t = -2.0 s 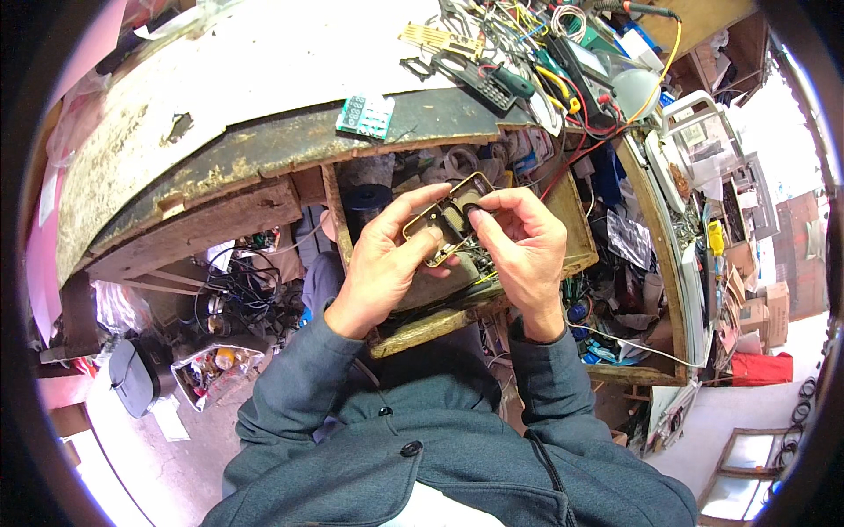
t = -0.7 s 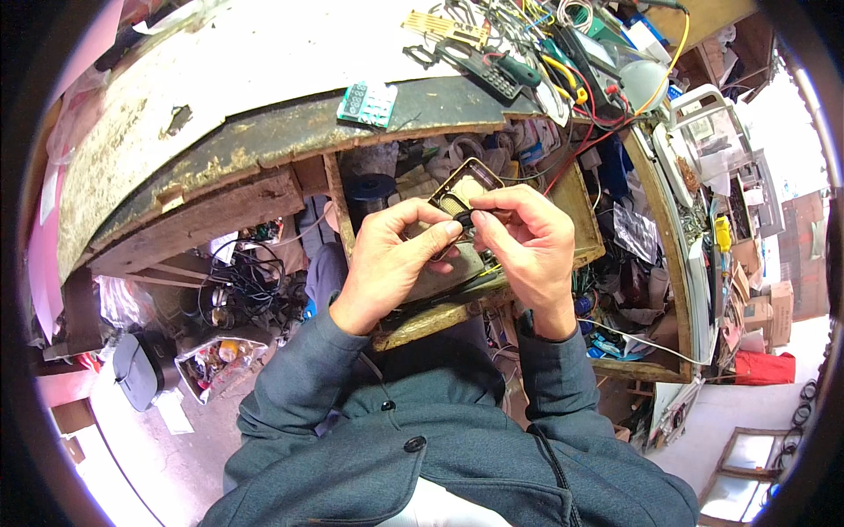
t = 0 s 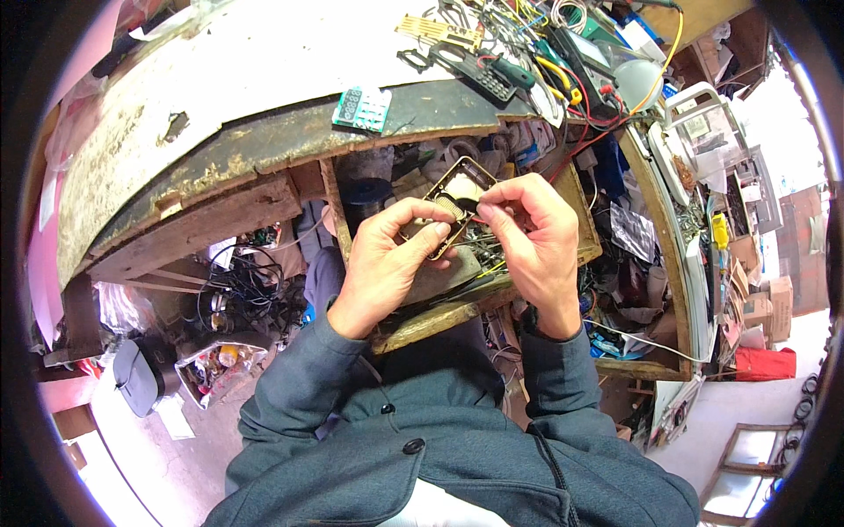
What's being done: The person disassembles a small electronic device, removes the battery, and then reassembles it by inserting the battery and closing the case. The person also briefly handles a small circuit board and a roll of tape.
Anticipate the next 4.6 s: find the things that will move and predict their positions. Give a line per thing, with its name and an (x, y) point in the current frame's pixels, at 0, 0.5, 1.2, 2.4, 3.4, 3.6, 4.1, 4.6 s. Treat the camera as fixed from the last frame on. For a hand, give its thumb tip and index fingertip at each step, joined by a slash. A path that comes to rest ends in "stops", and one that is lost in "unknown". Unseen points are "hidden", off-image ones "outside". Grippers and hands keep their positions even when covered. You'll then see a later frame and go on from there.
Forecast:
orange-gold device case shell: (456, 204) (449, 208) (442, 210) (447, 201) (442, 195) (441, 199) (440, 199) (440, 210)
small black plastic bracket: (462, 207) (448, 211) (448, 213) (446, 203) (433, 195) (436, 196) hidden hidden
small black plastic bracket: (414, 59) (414, 59) (414, 59) (414, 59) (461, 195) (462, 200) (440, 203) (445, 199)
left hand: (447, 226)/(451, 218) (447, 230)/(430, 173) (446, 229)/(438, 187) (440, 213)/(435, 182) (425, 213)/(423, 175) (430, 217)/(429, 178) (428, 217)/(427, 177) (436, 210)/(440, 189)
right hand: (485, 210)/(488, 200) (471, 208)/(473, 202) (467, 211)/(471, 198) (451, 82)/(457, 81) (456, 201)/(460, 180) (461, 204)/(457, 190) (457, 207)/(450, 195) (456, 197)/(459, 186)

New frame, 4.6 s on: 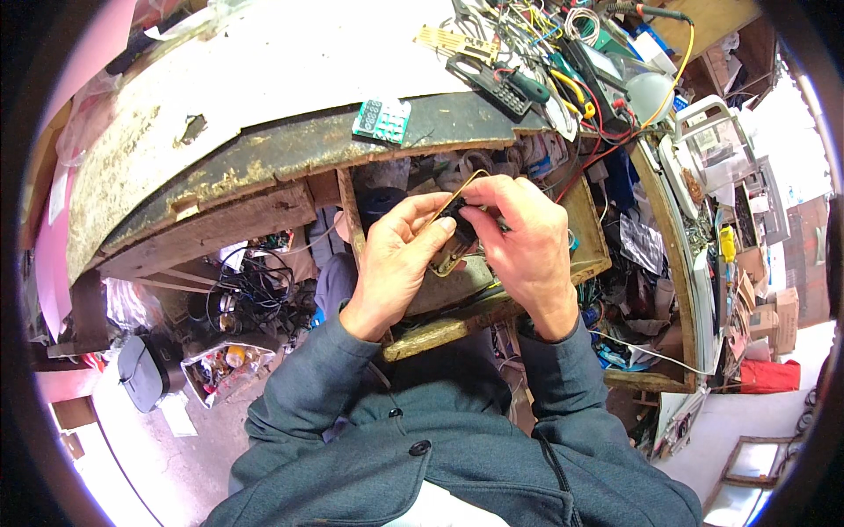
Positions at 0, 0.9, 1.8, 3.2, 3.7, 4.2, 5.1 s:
black inner panel with round hole and keypad: (491, 87) (491, 87) (491, 87) (486, 82) (514, 101) (517, 161) (492, 189)
left hand: (451, 221)/(454, 200) (440, 213)/(454, 198) (462, 236)/(460, 213) (459, 223)/(463, 209) (450, 211)/(462, 204) (426, 205)/(458, 193) (428, 208)/(456, 194)
right hand: (471, 209)/(474, 198) (500, 195)/(497, 178) (467, 225)/(469, 190) (506, 103)/(518, 84) (553, 109)/(522, 95) (559, 175)/(520, 161) (517, 205)/(492, 189)

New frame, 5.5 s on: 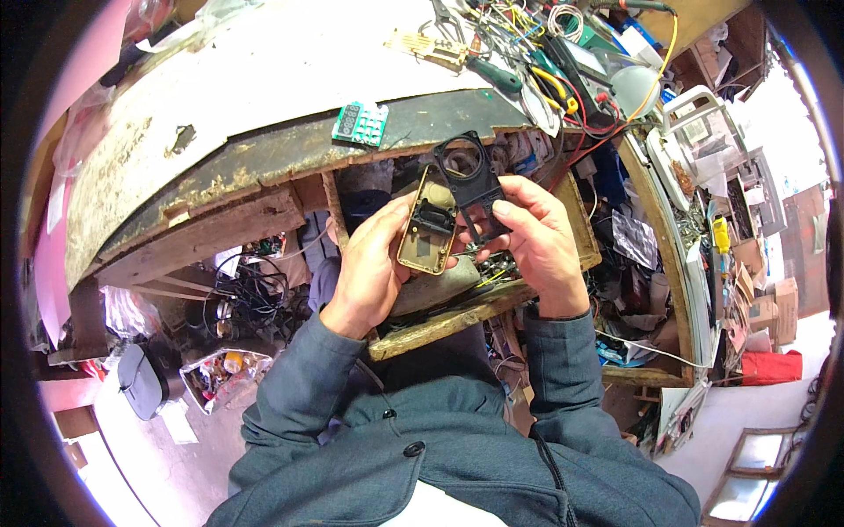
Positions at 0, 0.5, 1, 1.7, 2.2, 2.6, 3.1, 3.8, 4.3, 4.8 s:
orange-gold device case shell: (430, 221) (437, 215) (435, 219) (434, 219) (432, 217) (413, 227) (439, 244) (451, 215) (452, 220) (452, 234)
black inner panel with round hole and keypad: (472, 188) (502, 185) (462, 200) (448, 207) (445, 211) (433, 224) (443, 244) (455, 215) (456, 224) (456, 238)
left hand: (403, 203)/(437, 193) (413, 212)/(436, 188) (434, 226)/(435, 190) (440, 229)/(434, 188) (439, 230)/(432, 185) (417, 217)/(430, 190) (432, 233)/(439, 198) (462, 254)/(455, 210) (462, 267)/(459, 225) (463, 273)/(455, 220)
right hand: (500, 200)/(478, 187) (533, 202)/(503, 173) (473, 238)/(483, 190) (457, 244)/(463, 206) (456, 250)/(461, 209) (441, 263)/(444, 215) (466, 203)/(462, 200) (498, 180)/(487, 183) (494, 192)/(476, 176) (490, 188)/(477, 206)

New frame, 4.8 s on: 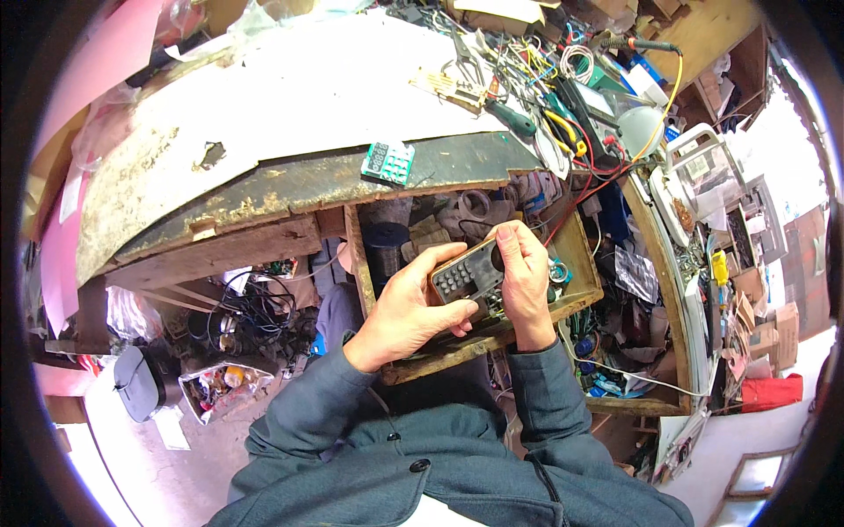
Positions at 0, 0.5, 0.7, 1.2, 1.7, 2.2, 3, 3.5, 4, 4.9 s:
orange-gold device case shell: (466, 269) (468, 256) (467, 255) (465, 262) (464, 254) (460, 253) (465, 245) (458, 245) (464, 244) (470, 244)
black inner panel with round hole and keypad: (470, 273) (472, 258) (471, 259) (466, 266) (468, 256) (464, 254) (468, 245) (463, 245) (467, 244) (433, 256)
gold slotted faceplate: (448, 90) (448, 90) (448, 90) (448, 90) (448, 90) (448, 90) (446, 81) (476, 84) (513, 208) (481, 242)
left hand: (475, 306)/(469, 256) (466, 286)/(460, 245) (459, 271)/(459, 245) (427, 248)/(456, 252) (461, 280)/(448, 230) (460, 276)/(447, 230) (457, 267)/(447, 227) (459, 265)/(449, 226) (460, 268)/(449, 226) (464, 282)/(450, 223)
right hand: (503, 227)/(490, 243) (513, 217)/(493, 230) (509, 221)/(488, 235) (499, 228)/(488, 237) (505, 220)/(488, 227) (495, 219)/(483, 225) (457, 90)/(462, 81) (501, 81)/(492, 71) (536, 199)/(532, 178) (487, 246)/(513, 200)

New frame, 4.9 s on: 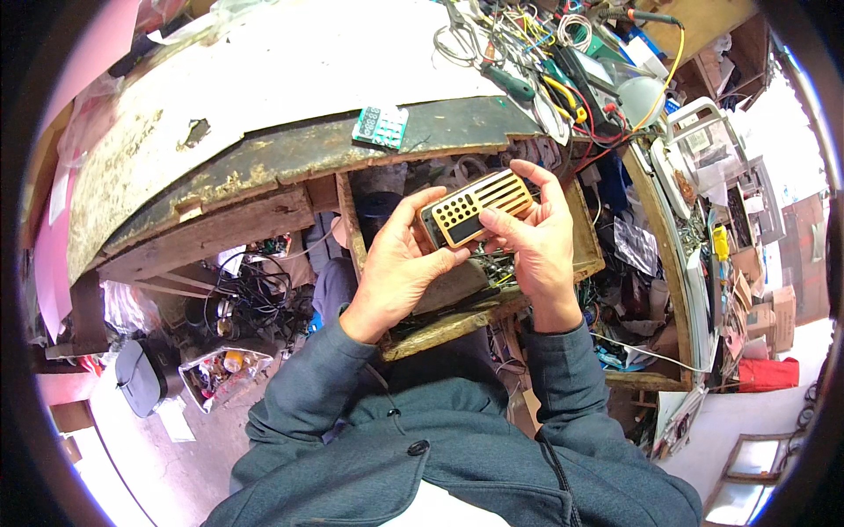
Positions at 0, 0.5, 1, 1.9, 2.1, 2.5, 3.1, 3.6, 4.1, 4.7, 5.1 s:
orange-gold device case shell: (468, 211) (469, 214) (469, 213) (468, 212) (472, 212) (476, 216) (477, 221) (482, 231) (479, 237) (481, 244) (482, 247)
gold slotted faceplate: (480, 208) (474, 210) (473, 210) (470, 215) (476, 226) (480, 233) (479, 241) (483, 250) (481, 252) (485, 244) (486, 247)
left hand: (463, 251)/(447, 190) (468, 251)/(450, 191) (461, 241)/(452, 193) (454, 241)/(453, 192) (458, 251)/(456, 200) (452, 240)/(455, 200) (444, 247)/(448, 199) (452, 256)/(461, 210) (446, 250)/(456, 223) (471, 269)/(465, 227) (468, 266)/(466, 223)
right hand: (486, 212)/(511, 166) (475, 217)/(510, 168) (477, 222)/(509, 170) (518, 188)/(511, 170) (515, 190)/(498, 178) (512, 204)/(506, 187) (522, 218)/(512, 191) (499, 239)/(506, 206) (488, 234)/(494, 218) (495, 237)/(493, 220) (494, 248)/(491, 218)

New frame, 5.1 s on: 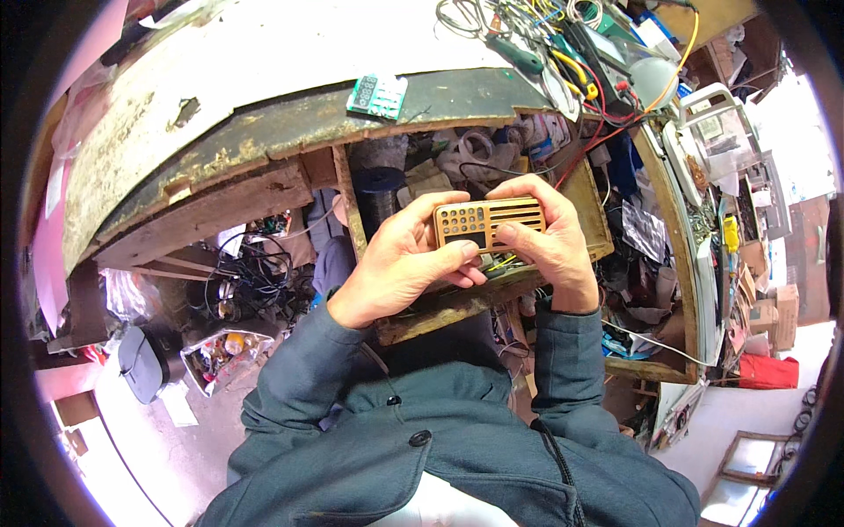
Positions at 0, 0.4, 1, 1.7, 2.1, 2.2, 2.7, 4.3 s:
orange-gold device case shell: (485, 225) (486, 220) (476, 197) (485, 213) (486, 215) (488, 208) (475, 203) (487, 179)
gold slotted faceplate: (489, 225) (488, 221) (475, 202) (486, 216) (487, 218) (489, 211) (482, 205) (497, 176)
left hand: (470, 245)/(468, 200) (472, 243)/(474, 206) (458, 224)/(457, 181) (467, 238)/(468, 208) (466, 238)/(470, 208) (463, 230)/(467, 198) (455, 217)/(458, 191) (465, 202)/(467, 195)
right hand: (498, 227)/(495, 194) (538, 185)/(504, 194) (533, 208)/(514, 189) (536, 182)/(515, 184) (538, 181)/(518, 189) (541, 177)/(517, 184) (533, 181)/(501, 189) (553, 182)/(516, 174)

